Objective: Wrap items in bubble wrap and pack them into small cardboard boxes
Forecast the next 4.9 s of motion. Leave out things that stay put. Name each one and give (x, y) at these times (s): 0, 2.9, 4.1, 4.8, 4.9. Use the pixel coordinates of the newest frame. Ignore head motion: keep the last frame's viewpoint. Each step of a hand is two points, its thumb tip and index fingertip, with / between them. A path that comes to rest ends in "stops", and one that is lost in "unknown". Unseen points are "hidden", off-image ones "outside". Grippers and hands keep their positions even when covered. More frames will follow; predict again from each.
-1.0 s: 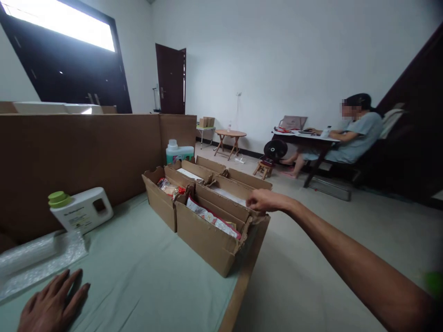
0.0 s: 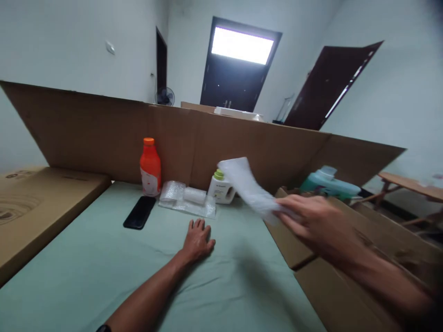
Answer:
long flat bubble wrap sheet: (248, 187) (185, 196) stops
small bubble wrap roll: hidden (269, 270) (237, 261) (159, 225) (154, 200)
curled bubble wrap strip: hidden hidden outside (205, 192) (193, 186)
left hand: (214, 242)/(211, 232) (267, 279)/(284, 265) (228, 271)/(243, 254) (155, 232)/(154, 220) (149, 208)/(148, 196)
right hand: (277, 212)/(272, 209) (425, 263)/(398, 248) outside (216, 189)/(216, 193) (215, 190)/(214, 192)

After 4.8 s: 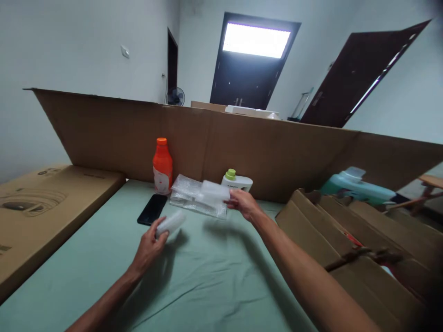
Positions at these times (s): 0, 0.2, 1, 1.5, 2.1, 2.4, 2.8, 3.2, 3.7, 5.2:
cardboard box with red-and-white snack bag: (381, 297) (381, 297) (381, 297) (381, 297) (381, 297) (381, 297) (381, 297) outside (228, 317) (215, 243)
small bubble wrap roll: (170, 223) (166, 197) (190, 183) stops
curled bubble wrap strip: (215, 192) (203, 185) (203, 185) (203, 185) (203, 185) (203, 185) (203, 185) (203, 185) (203, 185) (235, 175)
left hand: (168, 230)/(166, 218) (162, 206)/(161, 194) (192, 192)/(193, 185) (158, 219)/(164, 205) (152, 217)/(146, 204) (154, 218)/(148, 206) unknown
right hand: (227, 189)/(227, 193) (226, 190)/(225, 192) (230, 233)/(226, 229) (230, 232)/(226, 228) (224, 225)/(225, 226) (222, 227)/(225, 222) (301, 285)/(296, 261) outside outside (242, 186)/(242, 176)

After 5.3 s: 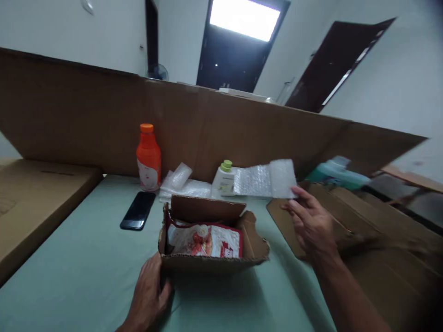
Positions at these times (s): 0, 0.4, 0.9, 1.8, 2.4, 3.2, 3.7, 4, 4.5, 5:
cardboard box with red-and-white snack bag: (213, 243) (204, 249) (204, 249) (204, 249) (208, 243) (211, 232) stops
curled bubble wrap strip: (264, 180) (288, 323) (268, 312) outside outside outside outside outside outside outside
right hand: (287, 200)/(290, 188) outside outside/(287, 321) outside (233, 275)/(232, 255) outside/(288, 321) outside unknown

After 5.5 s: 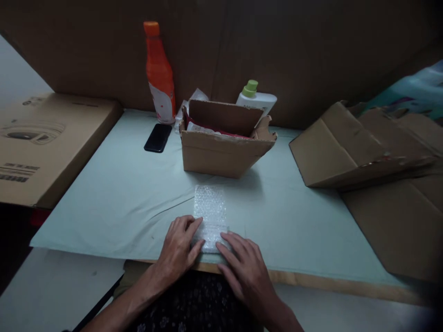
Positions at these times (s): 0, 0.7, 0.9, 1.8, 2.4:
curled bubble wrap strip: (210, 221) (209, 212) (202, 227) (266, 110) hidden
left hand: (200, 240)/(204, 221) (192, 232)/(183, 207) (199, 234)/(183, 206) (195, 154)/(206, 152) (184, 150)/(179, 122)
right hand: (227, 255)/(217, 243) (217, 231)/(212, 220) (214, 239)/(211, 228) (278, 118)/(268, 116) (268, 121)/(264, 121)

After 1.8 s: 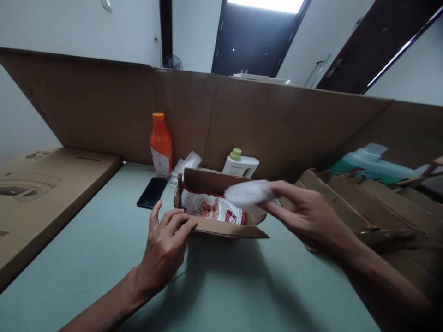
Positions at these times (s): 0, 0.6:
left hand: (186, 226)/(197, 223) (175, 219)/(172, 195)
right hand: (260, 201)/(252, 196) (252, 196)/(249, 193)

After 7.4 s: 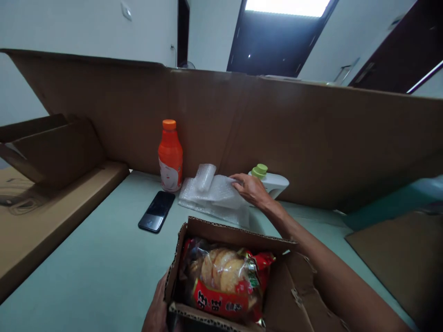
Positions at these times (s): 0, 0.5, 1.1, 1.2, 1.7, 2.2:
cardboard box with rice cracker pack: hidden (226, 272) (220, 293) (220, 292) (230, 241) (230, 241)
long flat bubble wrap sheet: (220, 191) (329, 283) outside outside outside outside
right hand: (234, 183)/(227, 180) (363, 299)/(348, 283) outside/(264, 314) outside/(262, 311) (290, 307)/(284, 277) outside

